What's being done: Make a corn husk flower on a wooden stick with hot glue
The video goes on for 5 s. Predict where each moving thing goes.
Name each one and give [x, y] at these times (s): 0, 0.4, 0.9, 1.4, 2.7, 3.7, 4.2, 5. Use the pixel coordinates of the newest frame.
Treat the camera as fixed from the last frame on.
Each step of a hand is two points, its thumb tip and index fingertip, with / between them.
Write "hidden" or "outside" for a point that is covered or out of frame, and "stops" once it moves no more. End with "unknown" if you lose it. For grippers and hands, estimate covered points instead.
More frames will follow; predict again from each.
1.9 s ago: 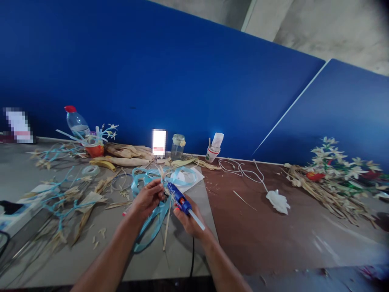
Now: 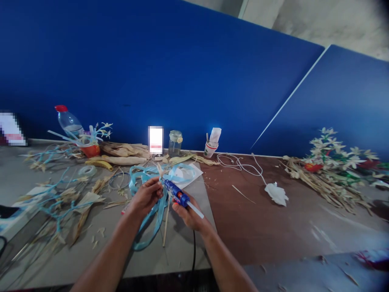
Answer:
blue hot glue gun: [177, 194] [178, 195] [178, 194] [177, 195] [191, 217] stops
corn husk flower: [160, 171] [159, 171] [161, 171] [160, 172] [162, 173] [166, 173] [170, 174] [165, 184]
light blue ribbon: [156, 209] [155, 210] [155, 210] [155, 210] [155, 210] [160, 212] [164, 215] [160, 208]
left hand: [163, 185]/[160, 180] [162, 184]/[159, 180] [163, 185]/[160, 180] [162, 184]/[160, 180] [165, 186]/[165, 183] [168, 189]/[168, 189] [173, 189]/[173, 184] [165, 186]/[165, 185]
right hand: [174, 205]/[173, 202] [175, 205]/[175, 202] [174, 204]/[174, 203] [174, 205]/[174, 204] [167, 182]/[164, 181] [163, 181]/[168, 180] [171, 178]/[171, 181] [164, 185]/[165, 187]

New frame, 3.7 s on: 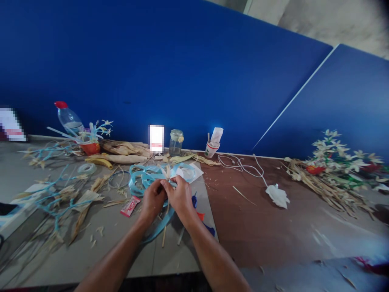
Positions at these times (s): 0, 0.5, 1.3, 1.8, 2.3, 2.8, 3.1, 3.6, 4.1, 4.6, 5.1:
corn husk flower: [167, 173] [171, 173] [165, 184] [166, 179] [163, 179] [163, 181] [161, 180] [161, 177] [163, 175] [162, 174] [160, 178]
left hand: [169, 189]/[168, 189] [174, 189]/[173, 184] [165, 186]/[165, 185] [166, 185]/[166, 184] [164, 184]/[163, 183] [166, 185]/[165, 185] [165, 185]/[164, 184] [160, 182]/[161, 181] [165, 184]/[164, 185] [163, 183]/[161, 187] [162, 187]/[164, 184]
right hand: [164, 180]/[168, 179] [171, 177]/[171, 181] [164, 185]/[166, 187] [167, 188]/[166, 188] [169, 187]/[168, 186] [167, 187]/[167, 190] [163, 192]/[162, 191] [166, 187]/[164, 186] [167, 186]/[166, 186] [168, 185]/[168, 186] [165, 188]/[166, 187]

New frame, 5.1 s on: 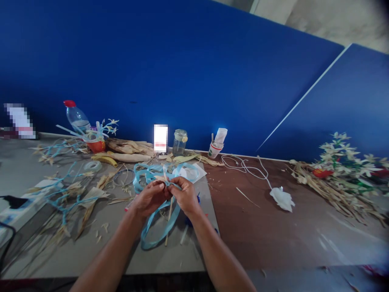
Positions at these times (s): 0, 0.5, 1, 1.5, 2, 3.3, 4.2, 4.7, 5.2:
corn husk flower: [165, 177] [165, 177] [168, 176] [170, 177] [169, 177] [165, 173] [167, 173] [174, 176] [171, 175]
left hand: [166, 186]/[168, 183] [169, 185]/[169, 181] [170, 185]/[170, 184] [171, 185]/[170, 185] [172, 186]/[171, 187] [169, 181]/[166, 182] [166, 179]/[166, 182] [175, 184]/[173, 188] [173, 184]/[170, 187]

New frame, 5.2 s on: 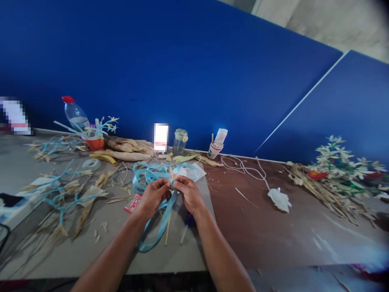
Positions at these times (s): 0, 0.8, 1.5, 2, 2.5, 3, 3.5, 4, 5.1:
corn husk flower: [172, 174] [170, 173] [166, 174] [158, 177] [166, 175] [178, 185] [179, 189] [178, 192] [182, 200]
left hand: [174, 183]/[171, 187] [170, 179]/[169, 180] [166, 182]/[166, 181] [162, 187]/[158, 190] [167, 184]/[165, 185] [173, 185]/[172, 192] [175, 188]/[173, 194] [176, 190]/[173, 197] [177, 195]/[177, 200]
right hand: [173, 183]/[174, 185] [170, 187]/[167, 189] [176, 182]/[174, 180] [175, 182]/[173, 181] [175, 182]/[174, 180] [181, 180]/[181, 178] [183, 182]/[183, 185] [181, 181]/[182, 183] [176, 188]/[180, 192]

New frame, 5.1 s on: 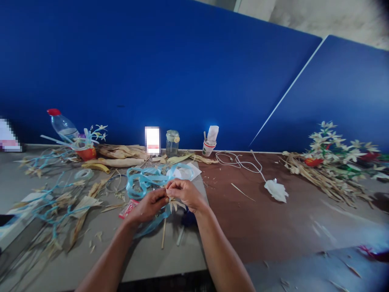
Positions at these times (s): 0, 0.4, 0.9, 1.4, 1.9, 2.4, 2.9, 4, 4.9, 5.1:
corn husk flower: [174, 202] [169, 189] [166, 187] [150, 174] [147, 173] [148, 173] [133, 170] [137, 171] stops
light blue ribbon: [158, 217] [158, 203] [157, 203] [151, 208] [148, 209] [150, 209] [143, 209] stops
left hand: [169, 198]/[170, 202] [160, 188]/[164, 191] [158, 187]/[160, 190] [146, 183]/[148, 182] [143, 181]/[145, 180] [144, 181]/[148, 178] [137, 175]/[136, 177] [140, 177]/[139, 180] stops
right hand: [166, 191]/[170, 194] [176, 177]/[174, 185] [171, 186]/[173, 191] [178, 176]/[179, 180] [171, 179]/[171, 184] [172, 180]/[175, 189] [163, 183]/[165, 178] [172, 209]/[171, 209] [191, 220]/[192, 207] [188, 207]/[185, 201]

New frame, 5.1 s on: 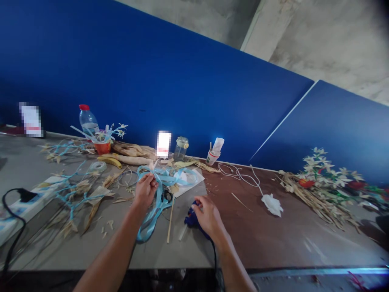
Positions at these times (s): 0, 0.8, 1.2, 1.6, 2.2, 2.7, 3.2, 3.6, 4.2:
blue hot glue gun: [193, 215] [194, 213] [184, 189] [174, 186] stops
corn husk flower: [153, 167] [154, 167] [157, 167] [158, 168] stops
right hand: [194, 206]/[192, 201] [200, 223]/[196, 216] [182, 202]/[181, 194] [173, 196]/[171, 190] unknown

